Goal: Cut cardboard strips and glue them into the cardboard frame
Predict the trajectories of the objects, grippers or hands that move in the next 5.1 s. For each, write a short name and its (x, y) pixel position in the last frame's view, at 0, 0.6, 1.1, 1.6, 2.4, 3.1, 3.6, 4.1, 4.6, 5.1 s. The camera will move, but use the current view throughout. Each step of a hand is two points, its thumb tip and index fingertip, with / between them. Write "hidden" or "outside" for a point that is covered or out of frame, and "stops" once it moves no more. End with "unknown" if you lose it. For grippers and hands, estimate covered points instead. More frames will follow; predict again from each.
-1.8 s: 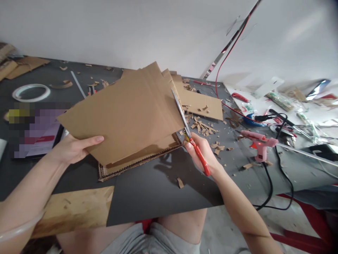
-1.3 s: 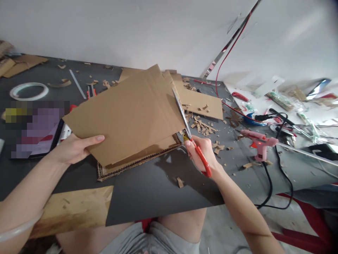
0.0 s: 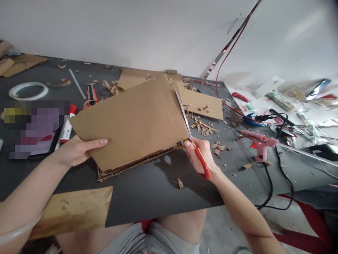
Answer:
large cardboard sheet: (132, 122) (134, 129) (137, 126) (112, 105) (131, 93) stops
red and yellow scissors: (191, 135) (191, 136) (190, 136) (204, 122) (206, 126) stops
thin cardboard strip: hidden hidden hidden (183, 130) (184, 126) (186, 126) (143, 140) (138, 135) (139, 139) (136, 143)
rectangular cardboard frame: (139, 158) (139, 158) (139, 158) (139, 158) (139, 158) (144, 148) (140, 150) stops
left hand: (109, 141)/(107, 129) (111, 144)/(109, 131) (112, 139)/(113, 129) (95, 127)/(95, 110) unknown
right hand: (183, 140)/(192, 154) (186, 140)/(191, 152) (186, 136)/(192, 151) (202, 128)/(208, 132) (187, 134)/(187, 134) (193, 130)/(191, 131) (159, 143)/(155, 144) (170, 127)/(164, 127) (187, 117)/(180, 109) (147, 141)/(140, 144)

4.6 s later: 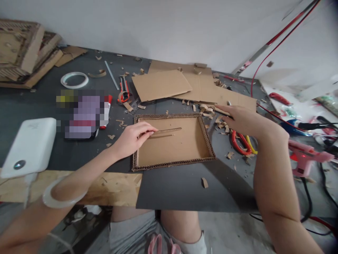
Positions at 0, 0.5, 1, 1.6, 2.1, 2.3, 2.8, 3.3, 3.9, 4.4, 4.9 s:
thin cardboard strip: (167, 131) (163, 134) (165, 137) (166, 143) (163, 143) (162, 148) (163, 151) stops
rectangular cardboard frame: (172, 141) (172, 141) (172, 141) (171, 140) (179, 132) stops
left hand: (152, 130)/(157, 130) (152, 135)/(159, 134) (152, 137)/(156, 136) (145, 125)/(145, 121) (146, 132)/(154, 135) (145, 139)/(151, 146) (146, 148)/(149, 152) (149, 154)/(149, 154) stops
right hand: (218, 114)/(211, 104) (176, 134)/(168, 136) (178, 136)/(170, 138) (182, 139)/(175, 142) (178, 141)/(173, 143) (175, 147)/(171, 151) (177, 149)/(171, 154) (176, 150)/(172, 153) (180, 149)/(175, 153) stops

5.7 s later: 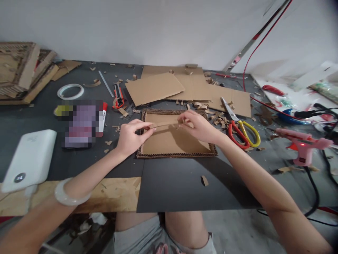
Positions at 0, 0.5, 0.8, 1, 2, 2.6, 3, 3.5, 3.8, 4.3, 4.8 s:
thin cardboard strip: (166, 125) (168, 117) (168, 117) (168, 110) (165, 110) (157, 109) (156, 107) (159, 104) (150, 110) (147, 114) (149, 114)
left hand: (155, 130)/(155, 126) (160, 123)/(160, 123) (160, 127)/(166, 121) (161, 126)/(166, 124) (165, 125)/(161, 119) (164, 125)/(156, 118) (165, 124)/(158, 120) (164, 125)/(163, 120) (163, 125)/(163, 120) (160, 119)/(162, 118) (164, 122)/(164, 120)
right hand: (182, 124)/(179, 124) (166, 124)/(165, 126) (166, 125)/(162, 127) (167, 126)/(163, 126) (164, 127)/(162, 128) (166, 127)/(162, 130) (164, 127)/(162, 129) (165, 127)/(161, 129) (165, 125)/(162, 123) (168, 125)/(160, 124) (166, 127)/(161, 127)

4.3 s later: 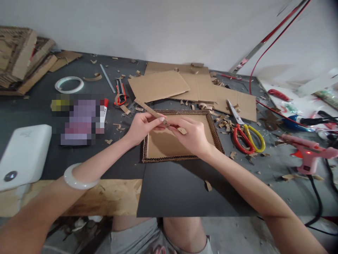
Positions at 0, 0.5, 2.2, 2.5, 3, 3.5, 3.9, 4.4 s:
thin cardboard strip: (152, 112) (154, 113) (151, 110) (154, 113) (159, 109) stops
small curled cardboard scrap: (182, 131) (184, 131) hidden (174, 89) stops
left hand: (166, 119)/(166, 118) (169, 122)/(169, 120) (164, 114)/(163, 117) (166, 118)/(163, 124) (170, 126)/(169, 126) (168, 128)/(166, 128) stops
right hand: (173, 125)/(165, 124) (172, 127)/(166, 127) (207, 105)/(204, 101) (176, 126)/(170, 125) (165, 130)/(166, 122) (171, 124)/(167, 119) (172, 123)/(165, 122) (172, 123)/(165, 126)

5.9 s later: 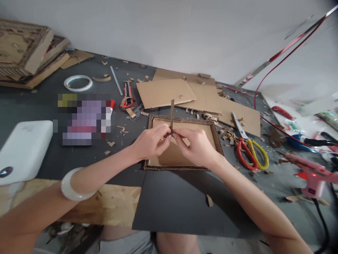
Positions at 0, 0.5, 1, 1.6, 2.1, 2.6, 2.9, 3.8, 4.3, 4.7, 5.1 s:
thin cardboard strip: (172, 117) (174, 117) (175, 116) (177, 116) (179, 118) (179, 118) (180, 121) (181, 125) (180, 126) (178, 129) (181, 126)
right hand: (176, 136)/(172, 140) (173, 135)/(167, 138) (173, 135)/(170, 139) (174, 137)/(172, 143) (175, 138)/(171, 142) (174, 138)/(171, 143) (176, 138)/(173, 143) (178, 141)/(178, 145) (178, 142)/(177, 146) (176, 139)/(176, 145) (179, 139)/(178, 143)

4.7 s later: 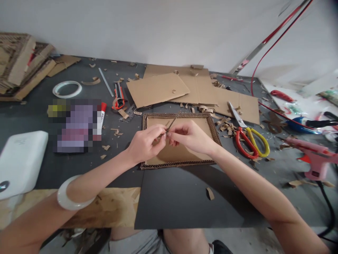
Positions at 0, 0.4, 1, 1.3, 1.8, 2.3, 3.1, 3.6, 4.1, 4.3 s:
thin cardboard strip: (170, 126) (174, 122) (172, 128) (173, 129) (171, 128) (168, 128) (165, 121) (163, 128) stops
left hand: (164, 135)/(166, 137) (164, 135)/(166, 138) (163, 131)/(164, 135) (164, 132)/(164, 135) (171, 135)/(169, 132) (166, 124)/(164, 127) (161, 118)/(153, 119) (163, 126)/(162, 122) (165, 129)/(167, 125) (165, 130)/(168, 124)
right hand: (170, 137)/(170, 143) (172, 136)/(172, 140) (182, 132)/(185, 138) (185, 132)/(189, 137) (179, 137)/(181, 141) (184, 136)/(187, 141) (189, 119)/(184, 110) (175, 127)/(168, 129) (169, 131)/(165, 133) (170, 131)/(166, 134)

